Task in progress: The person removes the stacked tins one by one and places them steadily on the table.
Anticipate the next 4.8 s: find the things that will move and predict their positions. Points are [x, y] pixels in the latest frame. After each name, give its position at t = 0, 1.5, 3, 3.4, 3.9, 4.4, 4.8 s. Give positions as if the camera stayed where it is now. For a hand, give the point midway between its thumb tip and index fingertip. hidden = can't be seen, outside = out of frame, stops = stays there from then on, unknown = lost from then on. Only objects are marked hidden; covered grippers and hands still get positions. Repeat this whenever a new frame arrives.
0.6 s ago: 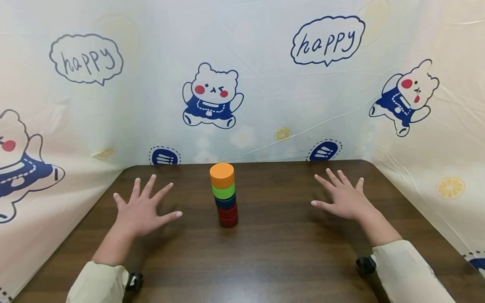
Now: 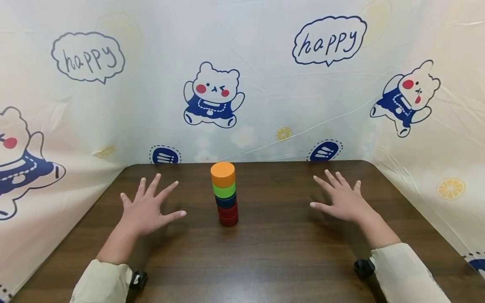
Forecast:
left hand: [173, 197] [188, 192] [206, 186] [210, 188] stops
right hand: [306, 191] [285, 188] [254, 180] [248, 179] [236, 177] [226, 175] [221, 174]

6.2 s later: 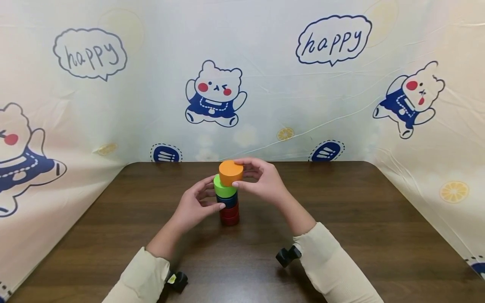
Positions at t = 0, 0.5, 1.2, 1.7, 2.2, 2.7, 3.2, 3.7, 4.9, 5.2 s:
orange round tin: [231, 173] [239, 172] [249, 173] [255, 177] [257, 179] [259, 181] [257, 182] [256, 187] [257, 192] [256, 192]
right hand: [226, 173] [235, 173] [245, 174] [250, 178] [253, 181] [254, 183] [253, 184] [252, 188] stops

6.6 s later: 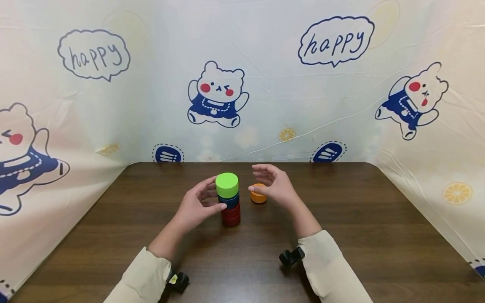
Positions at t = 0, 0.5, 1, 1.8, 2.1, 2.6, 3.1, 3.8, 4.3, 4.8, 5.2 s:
green round tin: [227, 185] [227, 185] [227, 185] [227, 184] [228, 184] [230, 183] [233, 181] [240, 179] [249, 178] [257, 178] [262, 179]
right hand: [244, 178] [237, 175] [229, 181] [224, 185] [224, 184] [228, 183] [231, 181] [238, 178] [246, 179] [253, 179] [259, 180]

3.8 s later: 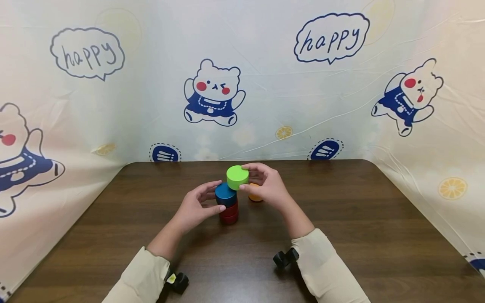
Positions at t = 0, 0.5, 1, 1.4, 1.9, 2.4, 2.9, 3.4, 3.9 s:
green round tin: [237, 178] [246, 177] [254, 176] [259, 177] [266, 178] [271, 179] [276, 182] [278, 185] [278, 190]
right hand: [235, 177] [243, 177] [251, 177] [256, 178] [263, 179] [268, 180] [272, 181] [275, 185] [275, 190]

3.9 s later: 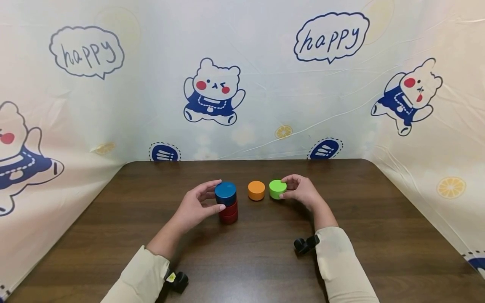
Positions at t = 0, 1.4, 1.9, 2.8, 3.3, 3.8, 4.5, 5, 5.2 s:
right hand: [274, 189] [276, 187] [274, 182] [266, 179] [258, 179] [243, 181] [221, 193] stops

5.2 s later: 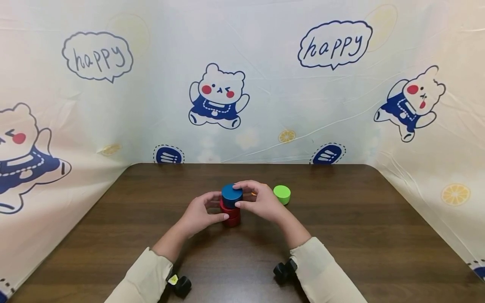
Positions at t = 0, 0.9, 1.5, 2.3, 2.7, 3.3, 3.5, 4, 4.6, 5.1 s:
blue round tin: [232, 196] [244, 190] [253, 188] [265, 184] [273, 184] [283, 183] [286, 183] [295, 185] [303, 190] [303, 194]
right hand: [227, 196] [240, 191] [249, 187] [261, 185] [269, 184] [278, 183] [282, 184] [291, 186] [299, 189] [300, 194]

